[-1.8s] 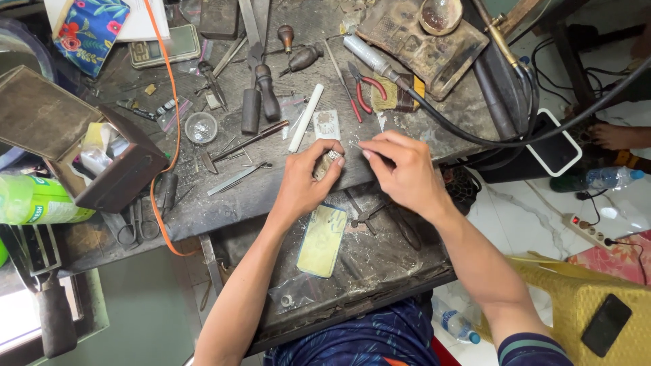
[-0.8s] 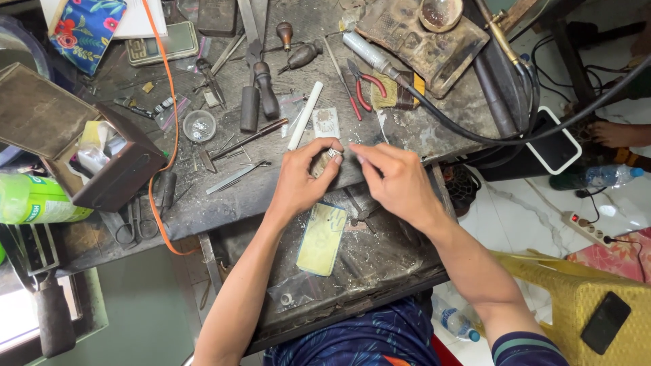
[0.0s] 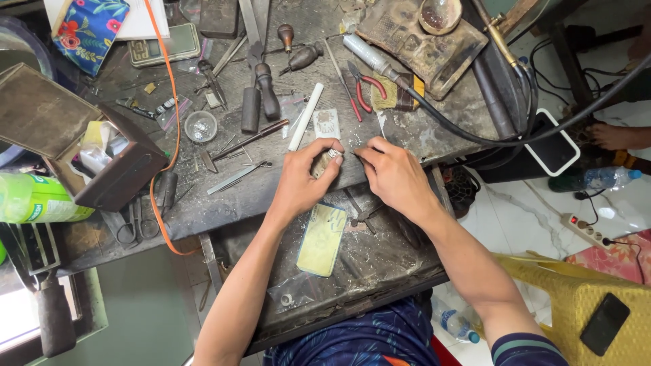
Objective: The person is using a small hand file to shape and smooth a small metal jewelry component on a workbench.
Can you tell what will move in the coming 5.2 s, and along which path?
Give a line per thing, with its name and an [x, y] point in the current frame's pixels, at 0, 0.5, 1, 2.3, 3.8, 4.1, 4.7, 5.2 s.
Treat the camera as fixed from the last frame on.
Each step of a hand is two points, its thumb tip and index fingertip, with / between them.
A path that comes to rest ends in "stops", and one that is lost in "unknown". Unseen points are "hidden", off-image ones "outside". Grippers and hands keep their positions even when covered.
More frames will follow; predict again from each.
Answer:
thin red-handled pick tool: [353, 153] [359, 156] [359, 155] hidden hidden [365, 140] [366, 126] [364, 127]
right hand: [363, 160]/[357, 159] [374, 164]/[364, 161] [369, 160]/[362, 159] [357, 160]/[344, 158] [376, 147]/[363, 140] [372, 143]/[365, 138] [378, 133]/[369, 130] [375, 135]/[365, 133]

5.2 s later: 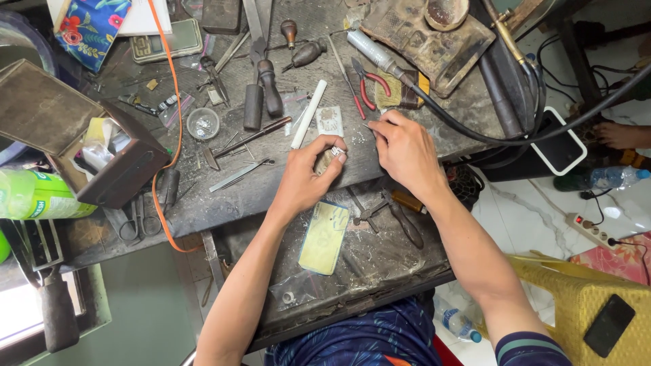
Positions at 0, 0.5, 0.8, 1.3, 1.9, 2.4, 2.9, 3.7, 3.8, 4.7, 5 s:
right hand: [378, 133]/[368, 130] [376, 134]/[367, 131] [375, 133]/[366, 131] [374, 133]/[365, 131] [370, 148]/[358, 146] [361, 157]/[345, 153] [362, 155]/[347, 154] [362, 158]/[347, 150] [363, 158]/[347, 149] [364, 158]/[363, 162] [352, 159]/[354, 167]

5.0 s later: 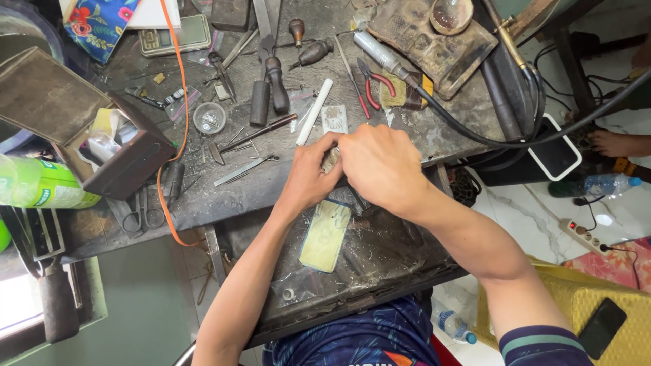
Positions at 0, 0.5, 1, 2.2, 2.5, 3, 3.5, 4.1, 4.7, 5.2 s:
thin red-handled pick tool: hidden hidden hidden [383, 114] [401, 124] stops
small hand tool with round brown wooden handle: [296, 30] [296, 30] [296, 30] [296, 30] [296, 30] [292, 27] [293, 10] [325, 12] [371, 155] [368, 153]
left hand: [344, 158]/[350, 147] [346, 156]/[348, 147] [340, 156]/[347, 144] [340, 152]/[347, 142] [339, 154]/[348, 142] [335, 154]/[346, 142] [332, 149]/[338, 139] stops
right hand: [357, 156]/[358, 164] [374, 134]/[364, 126] [395, 125]/[386, 118] [391, 122]/[389, 114] [397, 102]/[391, 94] [309, 41]/[291, 43] [306, 36]/[316, 40] [321, 16]/[322, 17] [356, 153]/[343, 144] [352, 148]/[340, 143]

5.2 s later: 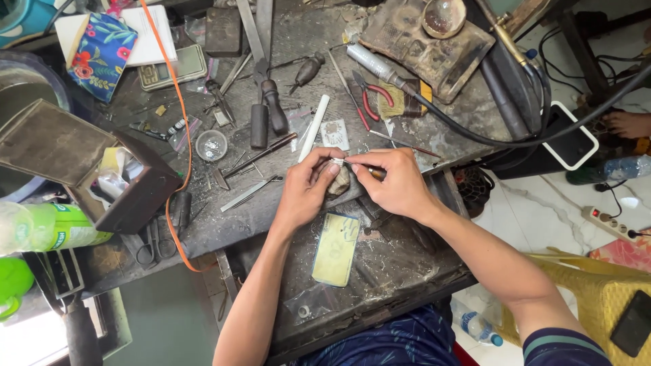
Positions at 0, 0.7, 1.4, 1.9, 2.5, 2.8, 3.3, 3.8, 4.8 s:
small hand tool with round brown wooden handle: [373, 171] [372, 168] [366, 166] [367, 164] [350, 163] [359, 164] [358, 167] [359, 165] hidden
right hand: [356, 166]/[344, 162] [357, 166]/[349, 165] [355, 161]/[351, 170] [355, 162]/[353, 171] [352, 174]/[361, 188] [353, 162]/[363, 173] [356, 164]/[368, 177] [353, 165]/[365, 174] [356, 172]/[365, 182]

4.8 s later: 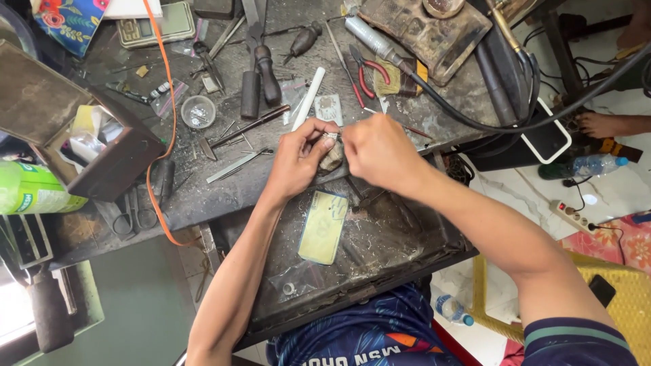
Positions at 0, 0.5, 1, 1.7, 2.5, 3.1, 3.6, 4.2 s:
small hand tool with round brown wooden handle: hidden hidden [363, 145] [363, 142] [358, 138] [342, 135] stops
right hand: [348, 147]/[357, 158] [347, 147]/[356, 154] [354, 142]/[343, 141] [350, 137]/[338, 132] [350, 138]/[348, 141] [352, 135]/[363, 148] [349, 141]/[360, 151] [350, 145]/[356, 153]

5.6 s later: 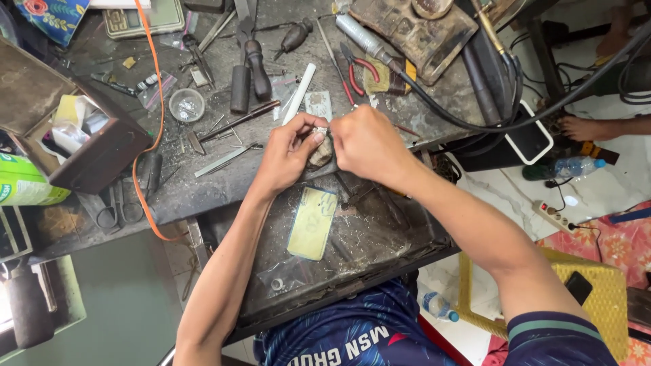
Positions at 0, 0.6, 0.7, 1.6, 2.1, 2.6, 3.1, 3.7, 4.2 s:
small hand tool with round brown wooden handle: hidden [341, 127] [342, 127] [353, 132] [356, 145] [349, 160] [349, 159] stops
left hand: [319, 136]/[326, 125] [319, 136]/[326, 125] [319, 135]/[327, 125] [318, 135]/[327, 125] [316, 135]/[317, 118] [316, 133]/[320, 121] [309, 127]/[319, 110] [305, 125]/[312, 111] [309, 126]/[319, 118]
right hand: [337, 141]/[348, 150] [339, 137]/[348, 144] [338, 141]/[345, 149] [345, 128]/[334, 115] [351, 139]/[329, 134] [338, 145]/[326, 133] [337, 146]/[321, 135] [335, 146]/[330, 128] [334, 148]/[327, 135]

